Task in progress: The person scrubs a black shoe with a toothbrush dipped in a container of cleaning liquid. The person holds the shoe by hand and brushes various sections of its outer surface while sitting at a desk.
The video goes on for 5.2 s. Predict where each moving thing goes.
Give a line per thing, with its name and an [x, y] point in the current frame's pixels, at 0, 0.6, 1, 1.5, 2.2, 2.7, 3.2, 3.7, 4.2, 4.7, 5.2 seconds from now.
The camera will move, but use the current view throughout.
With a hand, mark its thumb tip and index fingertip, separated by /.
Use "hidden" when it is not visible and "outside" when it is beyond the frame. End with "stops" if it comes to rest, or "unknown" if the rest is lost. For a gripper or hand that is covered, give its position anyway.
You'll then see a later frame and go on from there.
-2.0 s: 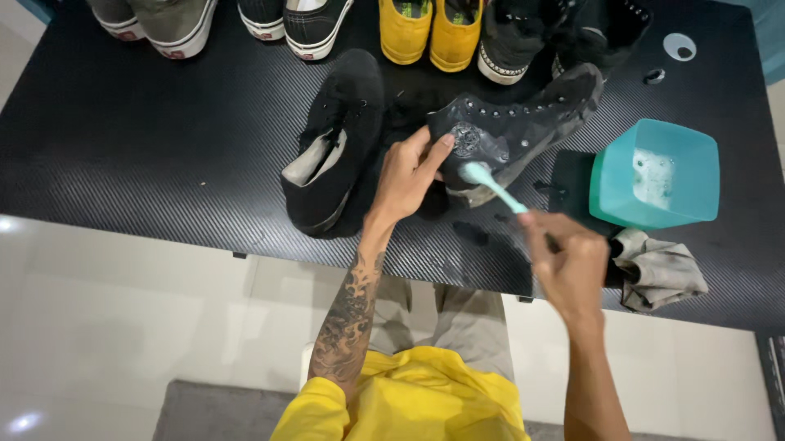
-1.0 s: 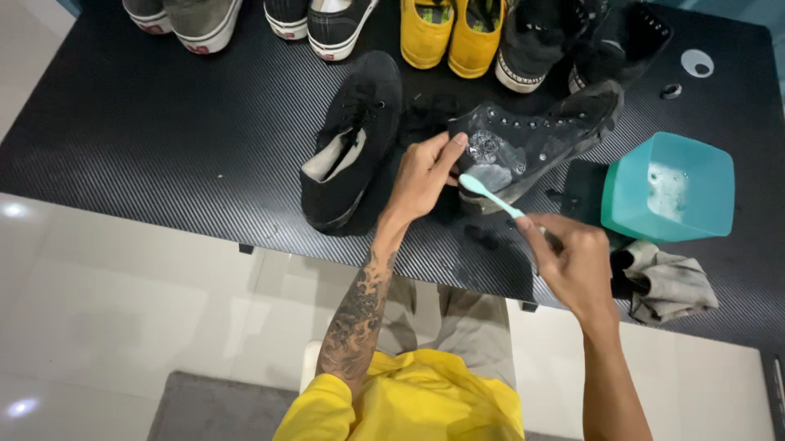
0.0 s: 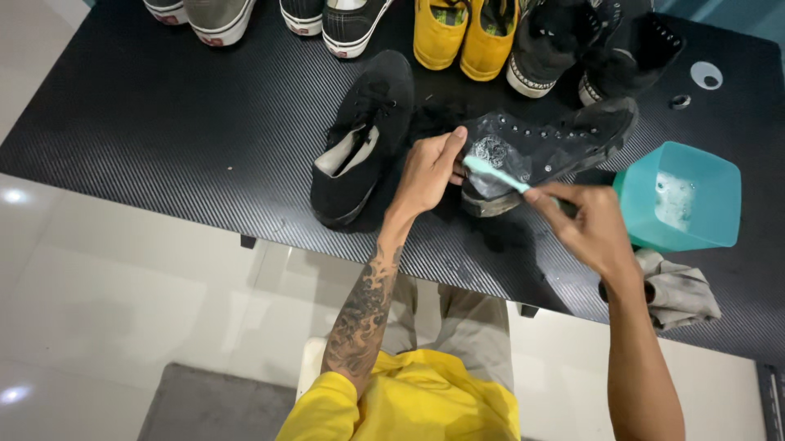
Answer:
mint green toothbrush: [518, 185] [532, 175] [537, 201] [543, 211] [570, 201] [604, 193] [603, 195] [568, 201] [553, 201] [563, 187] [571, 189]
left hand: [460, 135]/[472, 147] [460, 134]/[472, 150] [460, 133]/[456, 166] [461, 134]/[448, 167] [461, 135]/[451, 169] [465, 136]/[449, 169] [465, 136]/[448, 169] [465, 135]/[448, 169] [457, 137]/[469, 158] stops
right hand: [534, 200]/[525, 200] [549, 193]/[544, 196] [551, 216]/[545, 214] [554, 223]/[549, 230] [577, 217]/[570, 220] [610, 200]/[599, 219] [610, 204]/[604, 225] [576, 214]/[571, 221] [562, 217]/[555, 225] [567, 203]/[563, 211] [577, 204]/[571, 209]

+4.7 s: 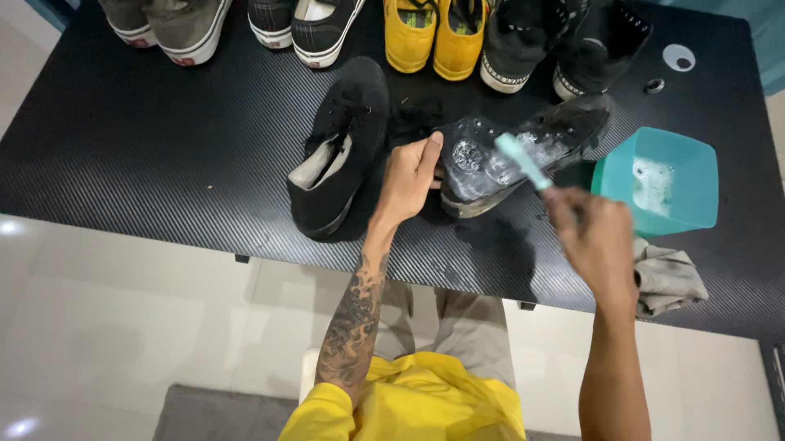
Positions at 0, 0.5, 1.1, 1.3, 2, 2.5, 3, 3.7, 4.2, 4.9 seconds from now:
mint green toothbrush: [541, 181] [548, 183] [513, 217] [525, 210] [505, 208] [517, 197] [513, 196] [508, 177] [508, 173] [506, 168]
left hand: [435, 140]/[450, 157] [435, 141]/[448, 156] [434, 140]/[449, 158] [434, 141]/[449, 160] [435, 141]/[450, 158] [441, 139]/[431, 172] stops
right hand: [546, 197]/[543, 205] [555, 197]/[551, 203] [531, 231]/[521, 233] [533, 226]/[526, 228] [520, 219]/[518, 218] [531, 205]/[534, 205] [527, 202]/[530, 200] [524, 182]/[522, 175] [525, 179]/[523, 173] [523, 173]/[519, 176]

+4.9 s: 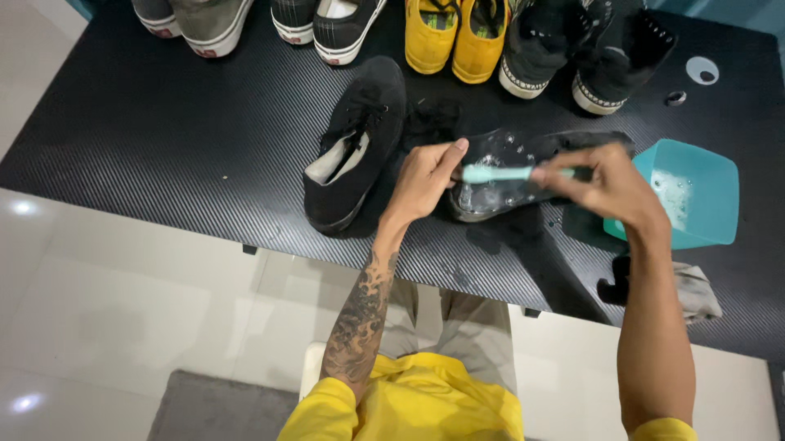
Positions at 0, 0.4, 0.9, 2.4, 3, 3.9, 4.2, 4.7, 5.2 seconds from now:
mint green toothbrush: [522, 173] [522, 177] [520, 171] [529, 171] [530, 172] [514, 184] [507, 192] [525, 187] [536, 190]
left hand: [464, 144]/[443, 175] [466, 143]/[456, 173] [464, 142]/[467, 166] [468, 143]/[477, 163] [458, 146]/[472, 152] [463, 154]/[477, 151] [467, 167]/[476, 154] stops
right hand: [539, 179]/[535, 181] [539, 184]/[532, 182] [534, 178]/[531, 182] [541, 177]/[538, 183] [542, 183]/[533, 199] [524, 197]/[516, 213] [518, 203]/[510, 216] [536, 199]/[526, 217] [544, 203]/[532, 223]

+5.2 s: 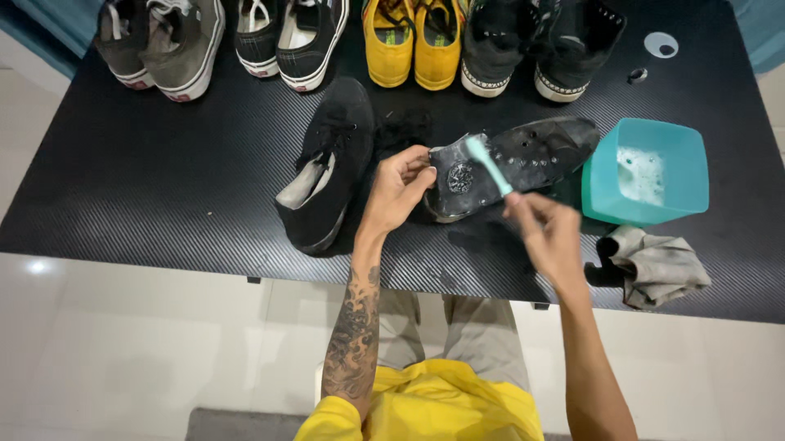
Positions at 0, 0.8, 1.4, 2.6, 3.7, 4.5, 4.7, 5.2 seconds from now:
mint green toothbrush: [503, 185] [515, 187] [491, 195] [496, 185] [515, 174] [529, 184] [630, 187] [655, 183]
left hand: [432, 172]/[440, 160] [431, 172]/[442, 161] [431, 173]/[440, 157] [433, 171]/[443, 153] [435, 171]/[445, 156] [431, 167]/[442, 156] [427, 147]/[430, 150] [454, 143]/[424, 161]
right hand: [512, 197]/[505, 218] [523, 202]/[515, 222] [500, 209]/[492, 229] [506, 196]/[496, 216] [522, 187]/[514, 212] [539, 196]/[530, 205] [633, 201]/[644, 200] [660, 181]/[670, 184]

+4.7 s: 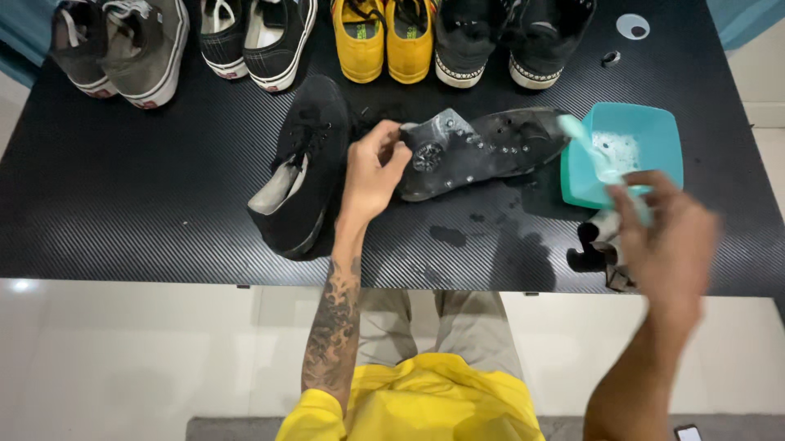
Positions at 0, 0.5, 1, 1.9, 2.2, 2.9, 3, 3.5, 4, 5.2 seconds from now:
mint green toothbrush: [607, 172] [633, 166] [633, 170] [482, 181] [476, 184] [494, 175] [478, 179] [497, 177] [515, 180] [505, 186]
left hand: [403, 143]/[406, 146] [429, 137]/[400, 157] [423, 138]/[421, 141] [441, 136]/[434, 123] [454, 116]/[453, 120] [440, 113]/[447, 117] stops
right hand: [611, 186]/[621, 184] [637, 164]/[648, 166] [652, 188]/[648, 172] [493, 200]/[482, 200] [487, 207]/[474, 210] [503, 196]/[488, 201] [487, 199]/[473, 206] [506, 198]/[492, 202] [522, 195]/[509, 201] [512, 201]/[500, 209]

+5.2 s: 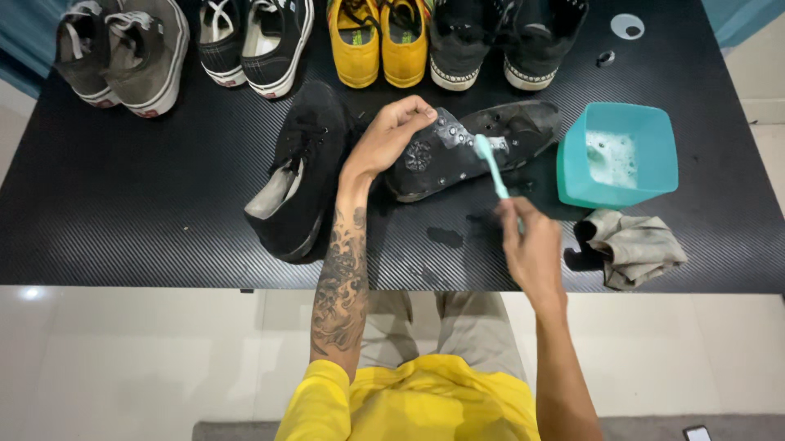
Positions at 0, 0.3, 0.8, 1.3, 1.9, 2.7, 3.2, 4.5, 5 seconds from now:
mint green toothbrush: [500, 187] [507, 190] [658, 169] [625, 163] [630, 175] [593, 184] [533, 212] [531, 204] [540, 205]
black laceless high-top sneaker: [471, 149] [470, 152] [475, 145] [471, 142] [469, 145] [460, 149] [445, 162] stops
left hand: [433, 114]/[438, 117] [437, 120]/[440, 119] [484, 165]/[480, 143] [464, 166]/[483, 152] [485, 162]/[483, 153] [490, 156]/[474, 166] [467, 160]/[441, 165] [462, 168]/[435, 173] [460, 167]/[437, 172]
right hand: [508, 202]/[496, 210] [515, 203]/[503, 213] [677, 188]/[681, 181] [632, 166]/[639, 167] [656, 186]/[643, 170] [602, 201]/[605, 199] [539, 216]/[547, 232] [540, 206]/[552, 211] [551, 207]/[566, 227]

